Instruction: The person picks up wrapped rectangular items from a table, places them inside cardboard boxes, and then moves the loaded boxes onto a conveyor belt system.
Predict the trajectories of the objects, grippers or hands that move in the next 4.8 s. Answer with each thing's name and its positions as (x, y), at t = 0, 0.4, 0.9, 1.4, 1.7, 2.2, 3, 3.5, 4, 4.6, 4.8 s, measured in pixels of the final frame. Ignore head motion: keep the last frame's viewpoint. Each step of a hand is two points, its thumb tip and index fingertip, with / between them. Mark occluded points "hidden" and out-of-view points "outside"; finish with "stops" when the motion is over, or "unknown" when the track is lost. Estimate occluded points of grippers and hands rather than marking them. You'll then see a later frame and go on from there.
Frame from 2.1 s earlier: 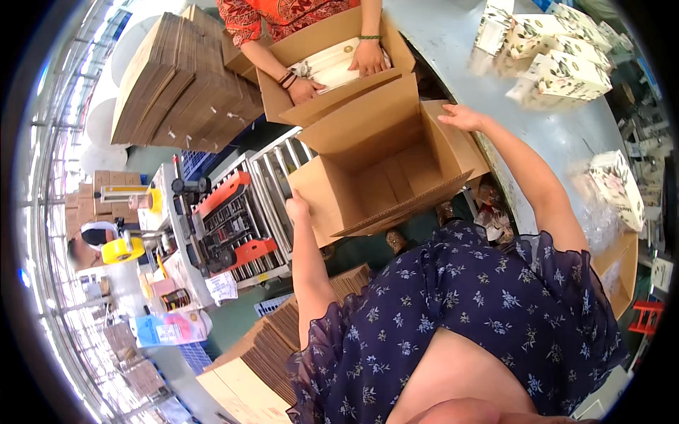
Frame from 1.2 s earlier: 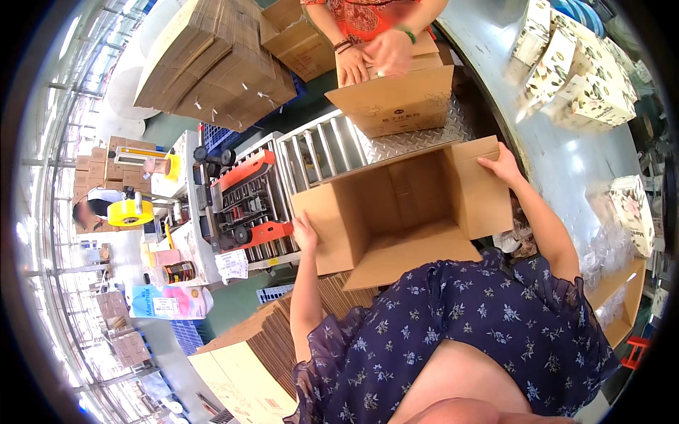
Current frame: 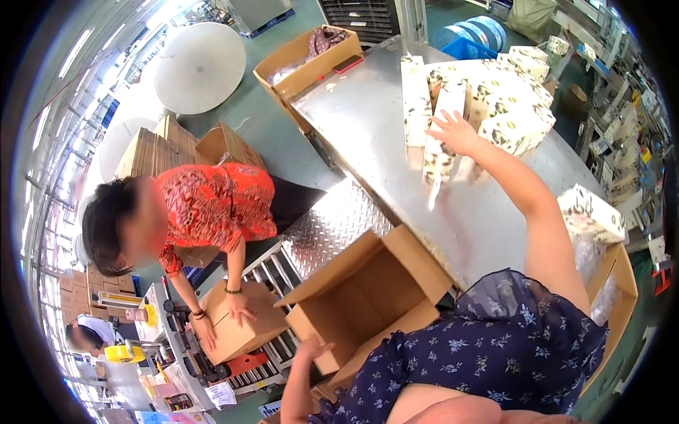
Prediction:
floral wrapped tissue pack: (443, 132) (417, 186) (402, 162) (365, 327) (380, 335) (392, 318) (392, 318) hidden hidden hidden hidden
floral wrapped tissue pack: (517, 129) (517, 129) (529, 146) (301, 301) (364, 305) (368, 299) stops
floral wrapped tissue pack: (416, 101) (416, 101) (416, 101) (416, 101) (416, 101) (383, 101) (431, 176) (366, 320) (405, 331) (391, 328) (391, 328)
floral wrapped tissue pack: hidden hidden hidden hidden hidden (511, 118) (515, 127) (479, 181) (311, 334) (380, 307) (379, 307)
left hand: (335, 346)/(318, 339) (399, 211)/(381, 168) (394, 217)/(356, 174) (374, 332)/(364, 311) (400, 339)/(395, 321) (401, 296)/(396, 280) (429, 189)/(432, 159) (382, 333)/(369, 306) (381, 302)/(366, 297) (378, 315)/(366, 299) (376, 316)/(366, 301)
right hand: (451, 140)/(433, 131) (439, 168)/(419, 131) (524, 152)/(514, 125) (363, 315)/(332, 248) (362, 324)/(343, 310) (389, 114)/(397, 85) (517, 133)/(504, 104) (492, 185)/(483, 152) (406, 300)/(357, 292) (504, 241)/(501, 237) (564, 253)/(567, 244)

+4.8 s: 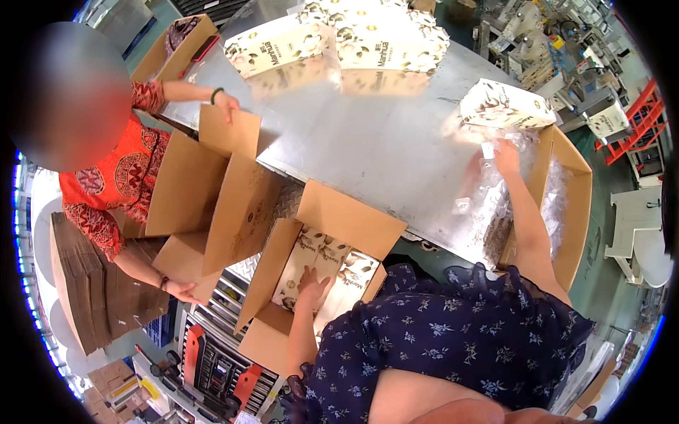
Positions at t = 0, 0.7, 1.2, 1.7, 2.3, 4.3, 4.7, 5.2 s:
floral wrapped tissue pack: (321, 272) (308, 283) (308, 283) (308, 283) (308, 283) hidden hidden hidden
floral wrapped tissue pack: hidden hidden hidden (369, 51) (355, 126) (313, 284) stops
floral wrapped tissue pack: hidden hidden hidden (357, 25) (351, 44) (279, 275) (281, 270) (277, 278)
small clear plastic piece: (489, 151) (455, 197) (299, 239) hidden hidden hidden hidden hidden
left hand: (329, 278)/(312, 267) (327, 284)/(317, 273) (273, 279)/(275, 277) (311, 226)/(309, 220) (366, 139)/(353, 98) (328, 326)/(300, 318) stops
right hand: (495, 150)/(496, 140) (457, 192)/(462, 192) (306, 234)/(306, 231) (399, 52)/(398, 23) (353, 38)/(356, 8) (290, 256)/(269, 255) (280, 266)/(267, 262) (286, 266)/(260, 281)

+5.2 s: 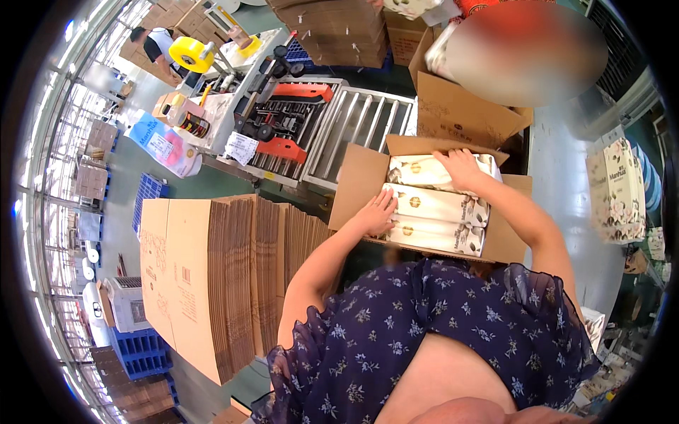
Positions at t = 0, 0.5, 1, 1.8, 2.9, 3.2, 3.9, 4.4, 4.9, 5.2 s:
brown cardboard box: (433, 201) (433, 201) (445, 204) (436, 201) (309, 109) (285, 105) (258, 111) hidden hidden hidden
brown cardboard box: (178, 281) (178, 281) (178, 281) (178, 281) (178, 281) (178, 281) (193, 272) (231, 49) (436, 139) (444, 167)
left hand: (392, 227)/(394, 199) (387, 195)/(382, 168) (414, 211)/(405, 184) (409, 200)/(379, 170) (327, 96)/(317, 83) (307, 110)/(290, 102) (324, 171)/(308, 156) unknown
right hand: (455, 178)/(437, 155) (457, 190)/(448, 175) (502, 207)/(513, 192) (480, 194)/(485, 184) (345, 104)/(361, 92) (313, 95)/(323, 82) (218, 233)/(210, 231) (485, 100)/(481, 85) (569, 162)/(566, 141) (495, 176)/(504, 158)

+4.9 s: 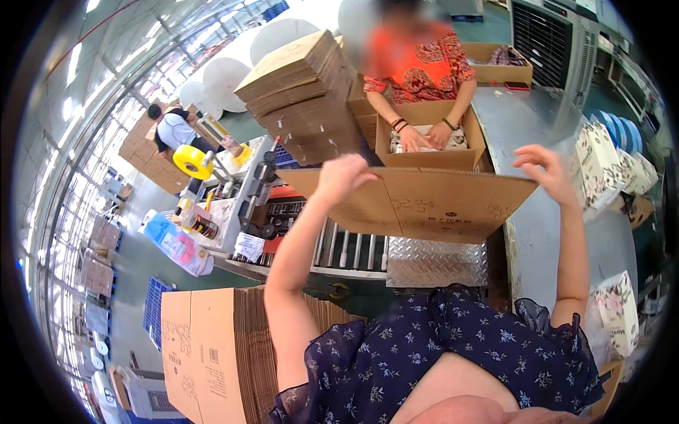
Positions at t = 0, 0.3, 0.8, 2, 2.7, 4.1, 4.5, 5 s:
brown cardboard box: (414, 201) (428, 223) (430, 218) (419, 242) (430, 226) (435, 273) (432, 254) (432, 254)
floral wrapped tissue pack: hidden hidden hidden hidden hidden (569, 155) (560, 152) (558, 208)
left hand: (375, 179)/(360, 171) (392, 185)/(381, 177) (370, 219)/(351, 196) (419, 265)/(430, 253) (341, 249)/(340, 244) (371, 253)/(366, 241) (449, 188)/(456, 170) (549, 215)/(564, 195)
right hand: (523, 168)/(516, 153) (470, 212)/(476, 195) (486, 195)/(483, 185) (427, 232)/(425, 212) (518, 212)/(509, 212) (558, 168)/(567, 167) (564, 173)/(576, 155) (582, 162)/(598, 151)

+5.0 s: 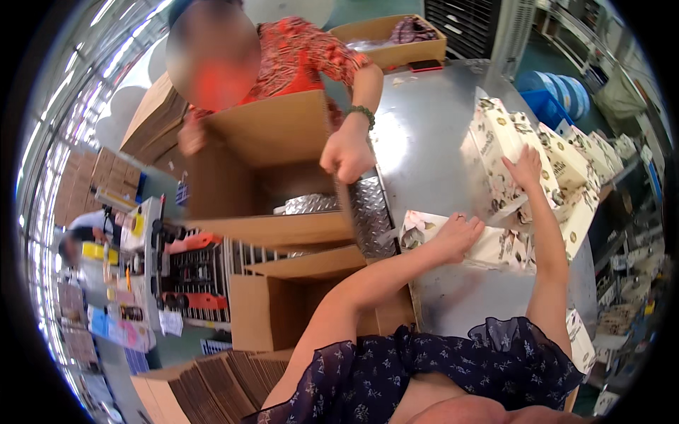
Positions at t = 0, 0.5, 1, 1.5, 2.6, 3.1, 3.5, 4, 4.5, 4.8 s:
floral wrapped tissue pack: (469, 242) (335, 277) (343, 329) (345, 327) hidden hidden hidden hidden hidden hidden
floral wrapped tissue pack: (501, 154) (503, 193) (446, 221) (319, 309) hidden hidden hidden (324, 292) stops
floral wrapped tissue pack: hidden hidden hidden (517, 183) (465, 272) (315, 305) (354, 338) (346, 335) stops
floral wrapped tissue pack: hidden hidden hidden (553, 267) (551, 254) (517, 261) (282, 323) (339, 312) (342, 300) (342, 304)
left hand: (457, 251)/(478, 224) (304, 329)/(296, 272) (346, 338)/(351, 318) (352, 338)/(353, 320) (449, 276)/(474, 255) (294, 338)/(296, 306) (340, 317)/(335, 305) (326, 314)/(326, 293) (344, 310)/(345, 294) (344, 310)/(347, 298)
right hand: (506, 161)/(529, 143) (519, 233)/(534, 196) (475, 262)/(489, 221) (334, 315)/(302, 304) (549, 240)/(586, 231) (542, 270)/(532, 258) (314, 331)/(277, 319) (470, 303)/(470, 297) (530, 343)/(546, 332) (518, 333)/(537, 316)

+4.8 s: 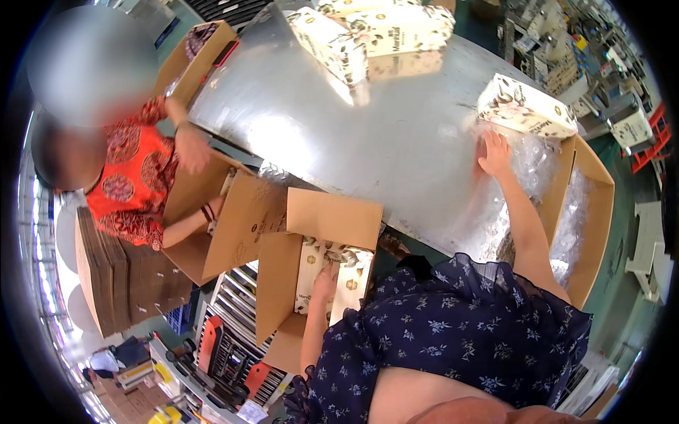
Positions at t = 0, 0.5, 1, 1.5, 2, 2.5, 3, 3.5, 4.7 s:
floral wrapped tissue pack: (403, 32) (403, 32) (403, 32) (403, 32) (403, 32) (391, 50) (348, 133) (258, 165) (317, 302)
floral wrapped tissue pack: hidden hidden hidden (315, 9) (315, 9) (315, 9) (331, 26) (334, 40) (283, 311)
small clear plastic piece: hidden (461, 112) (429, 130) hidden hidden hidden hidden hidden hidden
left hand: (337, 273)/(330, 262) (331, 293)/(321, 284) (334, 299)/(327, 290) (326, 291)/(319, 283) (297, 287)/(290, 284) (305, 221)/(296, 211) (367, 157)/(345, 119) (292, 228)/(234, 196) (303, 344)/(277, 346)
right hand: (487, 156)/(487, 129) (457, 121)/(457, 114) (431, 123)/(432, 116) (407, 129)/(411, 128) (298, 225)/(287, 222) (419, 48)/(406, 29) (344, 39)/(346, 12) (363, 52)/(353, 23) (303, 268)/(292, 268)

